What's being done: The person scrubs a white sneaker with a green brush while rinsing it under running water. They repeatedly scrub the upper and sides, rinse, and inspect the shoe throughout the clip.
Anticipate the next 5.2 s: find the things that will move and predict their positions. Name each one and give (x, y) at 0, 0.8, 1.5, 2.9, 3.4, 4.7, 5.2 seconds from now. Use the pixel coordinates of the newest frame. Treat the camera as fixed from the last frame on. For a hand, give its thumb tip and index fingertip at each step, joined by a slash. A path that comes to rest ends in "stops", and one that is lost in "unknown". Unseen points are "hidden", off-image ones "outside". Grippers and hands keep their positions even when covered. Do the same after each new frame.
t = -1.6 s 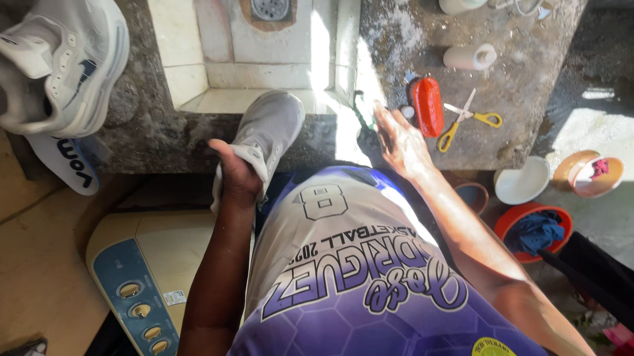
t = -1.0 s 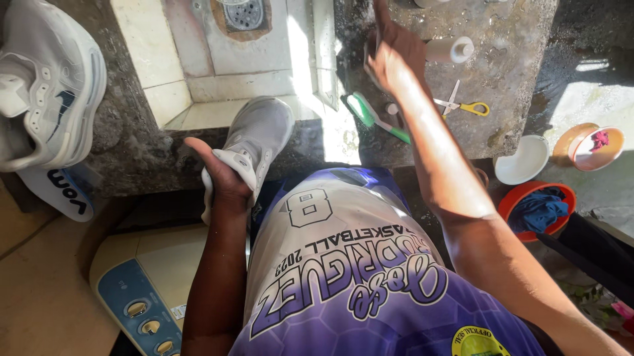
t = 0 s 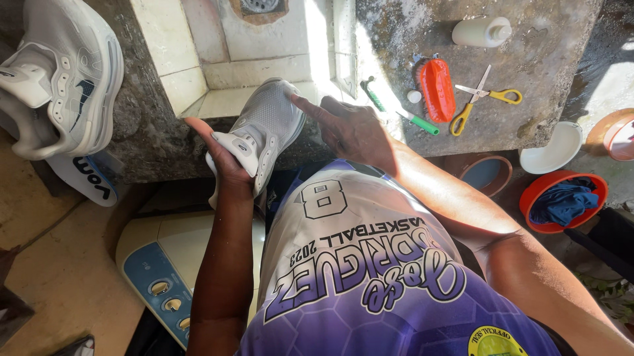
left hand: (191, 125)/(255, 114) (192, 128)/(252, 116) (203, 129)/(262, 113) (204, 128)/(262, 111) (207, 122)/(273, 109) stops
right hand: (324, 127)/(294, 94) (324, 133)/(296, 96) (302, 95)/(297, 83) (301, 97)/(300, 78) (308, 100)/(304, 80) (308, 96)/(305, 76) (310, 91)/(309, 84)

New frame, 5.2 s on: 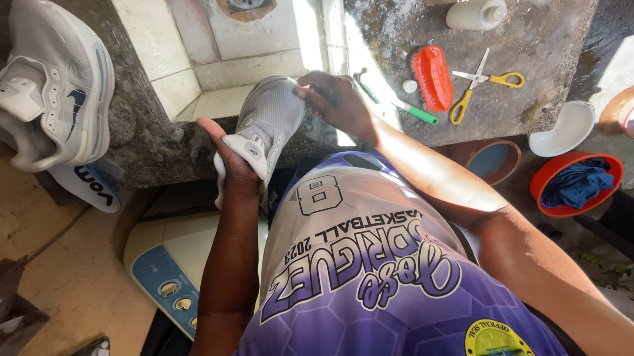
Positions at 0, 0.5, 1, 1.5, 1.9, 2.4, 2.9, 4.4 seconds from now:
white mesh sneaker without laces: (261, 133) (260, 132) (259, 129) (258, 132) (260, 127) (262, 131) (252, 122) (241, 136)
left hand: (201, 125)/(266, 109) (203, 123)/(266, 108) (202, 123)/(265, 108) (201, 124)/(263, 105) (201, 119)/(259, 107) (204, 117)/(264, 106) (195, 117)/(247, 109) (179, 144)/(233, 115)
right hand: (296, 92)/(296, 84) (299, 97)/(297, 86) (303, 97)/(299, 82) (322, 126)/(301, 92) (318, 133)/(309, 83) (317, 142)/(313, 87) (315, 140)/(309, 88) (230, 53)/(216, 33)

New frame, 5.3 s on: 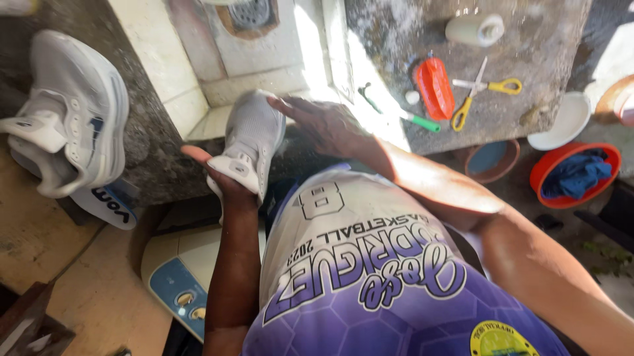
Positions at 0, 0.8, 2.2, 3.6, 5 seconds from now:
left hand: (185, 154)/(243, 122) (183, 152)/(237, 126) (183, 146)/(243, 120) (184, 144)/(238, 126) (183, 140)/(239, 114)
right hand: (303, 129)/(276, 97) (298, 130)/(272, 102) (298, 129)/(272, 98) (301, 128)/(276, 100) (244, 77)/(218, 40)

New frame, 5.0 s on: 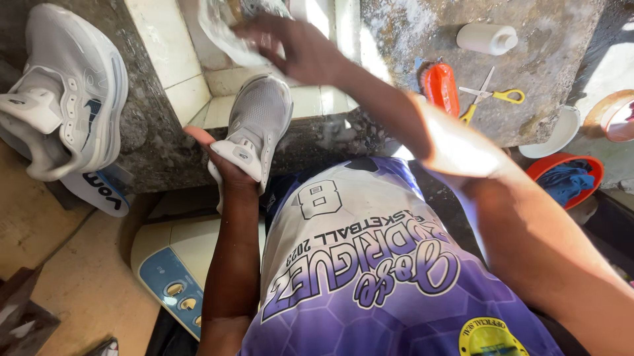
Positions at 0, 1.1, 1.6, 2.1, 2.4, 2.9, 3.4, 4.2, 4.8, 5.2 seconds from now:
left hand: (192, 135)/(247, 111) (193, 135)/(248, 108) (191, 127)/(251, 105) (191, 127)/(249, 109) (190, 126)/(245, 109) (187, 127)/(241, 111) (188, 126)/(243, 109) stops
right hand: (258, 75)/(234, 37) (300, 84)/(299, 76) (288, 90)/(295, 84) (289, 97)/(291, 81) (285, 90)/(293, 80) (286, 93)/(288, 80) (281, 92)/(288, 82) (282, 90)/(289, 83) stops

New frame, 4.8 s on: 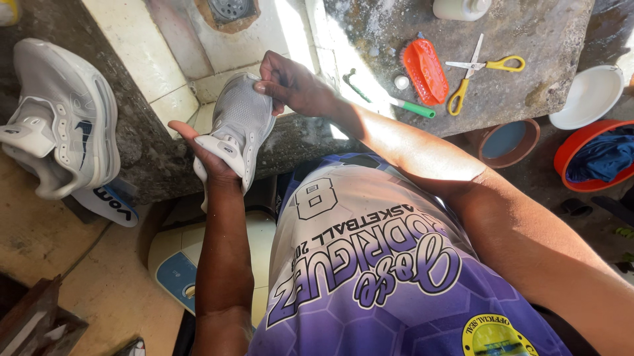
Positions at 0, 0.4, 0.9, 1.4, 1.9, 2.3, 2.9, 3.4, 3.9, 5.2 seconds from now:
white mesh sneaker without laces: (238, 131) (238, 129) (239, 130) (235, 128) (233, 133) (242, 144) (251, 139) (250, 140) (250, 139) (206, 169)
left hand: (174, 129)/(226, 116) (174, 128)/(230, 113) (175, 130)/(228, 114) (172, 126)/(234, 102) (162, 133)/(227, 106) (168, 150)/(241, 114) (193, 138)/(250, 120) (192, 135)/(250, 116) (193, 134)/(245, 119) (127, 162)/(207, 136)

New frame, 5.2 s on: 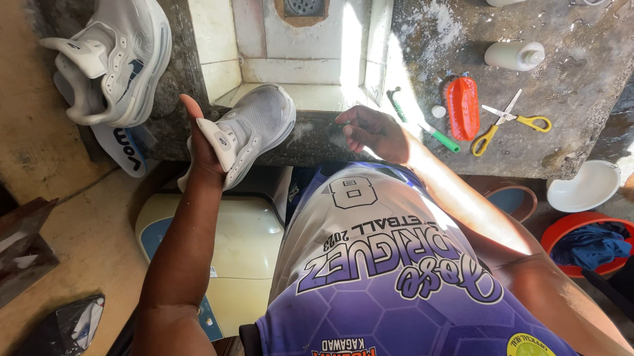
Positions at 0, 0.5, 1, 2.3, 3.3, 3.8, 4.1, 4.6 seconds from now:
white mesh sneaker without laces: (248, 132) (265, 126) (280, 124) (286, 123) (298, 127) stops
left hand: (182, 99)/(256, 103) (209, 91)/(275, 102) (231, 101)/(287, 101) (235, 104)/(282, 105) (232, 104)/(295, 101) (236, 100)/(301, 99) (236, 99)/(304, 100) (236, 103)/(293, 98)
right hand: (347, 128)/(339, 123) (388, 88)/(395, 52) (420, 26)/outside (351, 131)/(340, 83) (433, 22)/(439, 3) (362, 116)/(332, 79) (363, 118)/(335, 81) (417, 49)/(428, 6)

